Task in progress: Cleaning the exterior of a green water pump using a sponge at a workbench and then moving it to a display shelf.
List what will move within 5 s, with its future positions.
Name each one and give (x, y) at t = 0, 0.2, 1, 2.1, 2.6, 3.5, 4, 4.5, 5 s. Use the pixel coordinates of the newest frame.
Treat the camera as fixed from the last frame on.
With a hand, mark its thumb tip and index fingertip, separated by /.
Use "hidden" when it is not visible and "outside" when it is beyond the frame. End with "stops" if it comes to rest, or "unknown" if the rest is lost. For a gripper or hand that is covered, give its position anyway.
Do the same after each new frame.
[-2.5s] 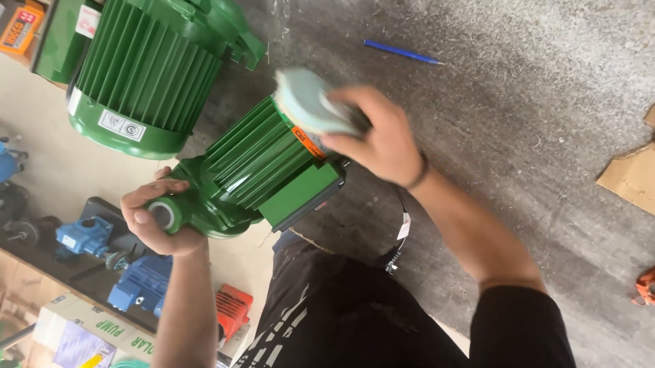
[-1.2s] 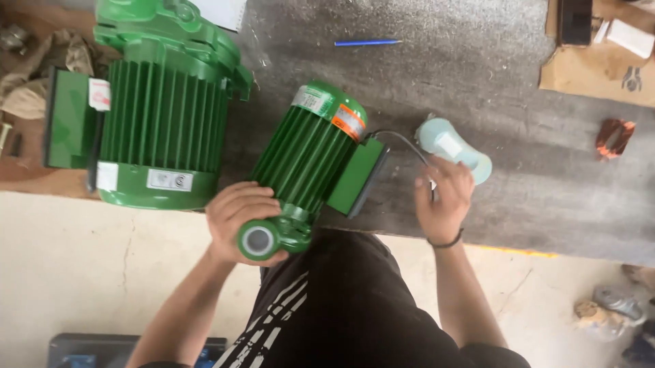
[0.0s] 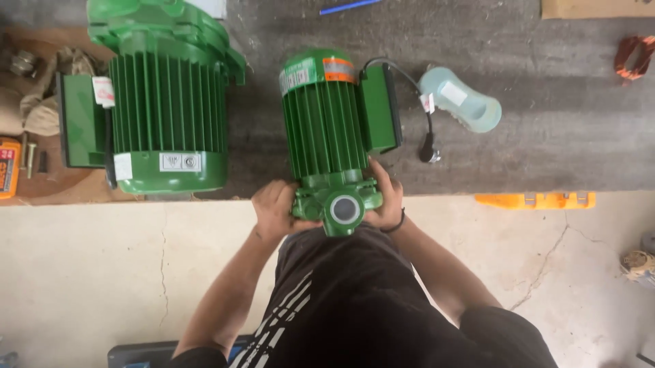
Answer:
green water pump with orange label: (330, 141) (341, 149) (343, 104) (348, 115) (349, 124) (353, 120) (361, 126) (355, 128) (348, 137)
light blue sponge brush: (461, 99) (461, 99) (461, 99) (469, 92) (374, 167) (298, 180) (316, 174) (317, 173) (472, 197)
left hand: (319, 227)/(297, 193) (325, 221)/(305, 202) (294, 92)/(306, 116) (291, 212)/(289, 211) (401, 88)/(405, 50) (403, 99)/(402, 68) (415, 110)/(407, 74) (415, 104)/(404, 77) (406, 120)/(398, 98)
right hand: (352, 216)/(366, 161) (387, 214)/(379, 165) (396, 108)/(373, 120) (473, 122)/(492, 92) (359, 190)/(406, 165) (289, 201)/(328, 186) (299, 198)/(338, 182) (313, 195)/(333, 183) (435, 211)/(481, 202)

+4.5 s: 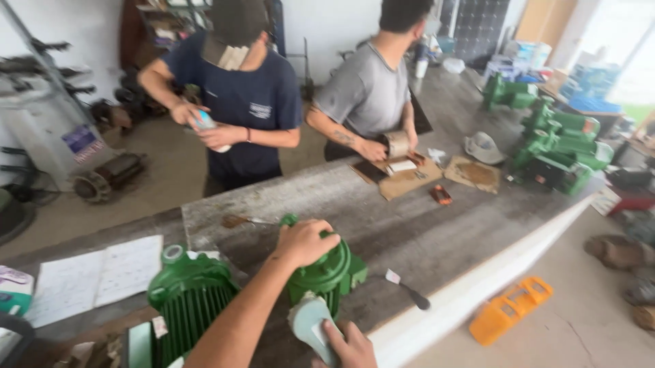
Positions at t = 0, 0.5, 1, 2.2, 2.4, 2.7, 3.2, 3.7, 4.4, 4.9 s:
green water pump with orange label: (322, 274) (322, 285) (321, 266) (337, 292) (342, 270) (351, 250) (359, 262) stops
light blue sponge brush: (315, 327) (422, 295) (391, 231) (404, 243) (404, 243) (404, 243) (405, 236) (422, 218) (419, 233) (216, 351)
left hand: (338, 236)/(331, 236) (341, 248)/(334, 247) (329, 245)/(311, 243) (381, 320)/(383, 320) (387, 308)/(387, 307) (399, 301)/(397, 295) (394, 314)/(395, 306) (394, 319)/(397, 313) outside outside/(133, 356)
right hand: (320, 351)/(330, 332) (412, 322)/(430, 295) (387, 246)/(390, 228) (347, 297)/(333, 282) (360, 289)/(343, 273) (371, 277)/(357, 260) (416, 253)/(410, 233) (429, 238)/(428, 224) (392, 237)/(388, 223) (240, 367)/(224, 347)

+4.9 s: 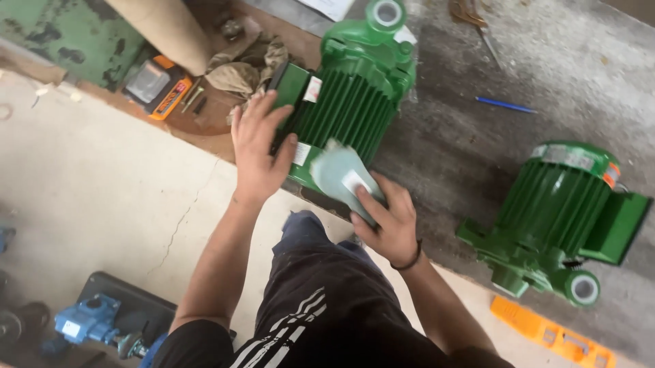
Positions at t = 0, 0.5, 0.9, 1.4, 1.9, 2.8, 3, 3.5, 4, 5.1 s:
light blue sponge brush: (346, 181) (363, 165) (308, 147) (336, 222) (336, 216) (266, 212) (224, 187) (157, 201) (170, 215) (124, 231)
left hand: (290, 135)/(286, 108) (269, 104)/(275, 66) (274, 97)/(288, 69) (286, 47)/(306, 46) (305, 42)/(305, 41) (155, 240)/(169, 238) (137, 220)/(143, 220) (128, 210)/(151, 201) (126, 209)/(134, 214) (142, 198)/(167, 202)
right hand: (351, 212)/(354, 186) (346, 201)/(366, 183) (297, 185)/(315, 165) (329, 237)/(345, 223) (320, 233)/(349, 221) (262, 237)/(278, 211) (209, 218)/(225, 197) (164, 223)/(171, 203) (189, 225)/(184, 222) (117, 253)/(125, 236)

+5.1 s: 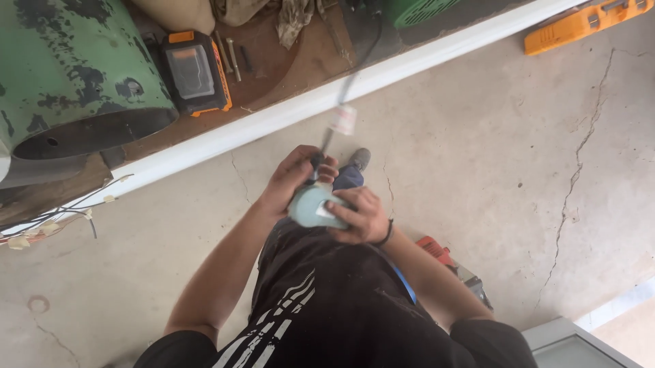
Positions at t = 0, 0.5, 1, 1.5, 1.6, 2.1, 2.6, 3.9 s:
light blue sponge brush: (319, 208) (339, 155) (349, 161) (334, 168) (350, 170) (367, 151) outside outside
left hand: (313, 163)/(326, 152) (360, 186)/(360, 146) (334, 164)/(333, 130) (346, 170)/(336, 154) (339, 144)/(344, 122) (347, 151)/(351, 113) (311, 168)/(308, 149) outside
right hand: (330, 228)/(327, 207) (361, 165)/(339, 160) (363, 193)/(359, 167) (350, 180)/(340, 153) (361, 180)/(349, 154) (362, 189)/(367, 156) (396, 49)/(399, 13) (459, 69)/(452, 61)

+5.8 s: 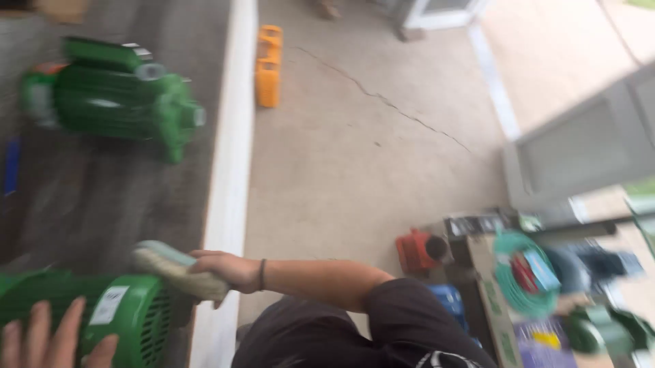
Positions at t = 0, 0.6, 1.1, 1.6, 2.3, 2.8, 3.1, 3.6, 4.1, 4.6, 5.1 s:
light blue sponge brush: (179, 270) (159, 343) (129, 281) (138, 255) outside outside outside outside outside outside outside
right hand: (193, 268)/(185, 265) (171, 316)/(156, 355) (144, 297)/(123, 267) (140, 238)/(133, 266) outside outside outside outside outside outside outside

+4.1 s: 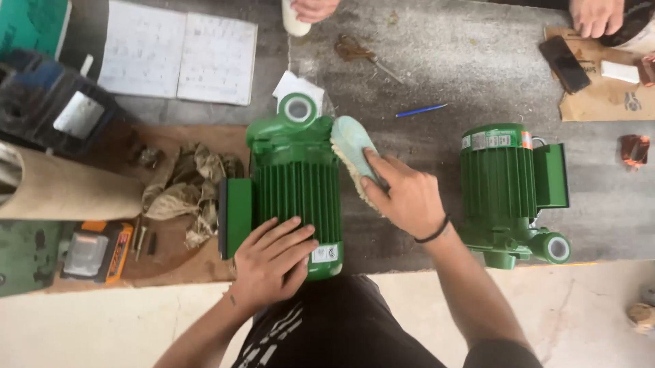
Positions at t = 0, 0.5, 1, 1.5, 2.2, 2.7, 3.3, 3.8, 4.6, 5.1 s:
green water pump with white labels: (294, 189) (294, 189) (294, 189) (294, 189) (294, 189) (294, 189) (294, 189) (294, 189) (337, 215) (362, 218)
light blue sponge brush: (357, 156) (341, 164) (298, 151) (286, 165) (229, 144) (260, 112) (297, 106) (215, 233) (240, 266) (234, 143)
left hand: (307, 255)/(318, 248) (301, 260)/(313, 252) (299, 259)/(309, 251) (280, 191)/(267, 135) (224, 157)/(223, 128) (262, 141)/(252, 108) (283, 132)/(282, 96) (219, 270)/(184, 232) (285, 267)/(228, 249) (260, 159)/(219, 142)
right hand: (365, 182)/(367, 155) (359, 189)/(353, 161) (321, 164)/(319, 143) (297, 185)/(311, 146) (325, 211)/(325, 189) (326, 208)/(324, 189) (332, 206)/(325, 189) (341, 164)/(352, 128) (383, 211)/(410, 179) (405, 324)/(423, 266)

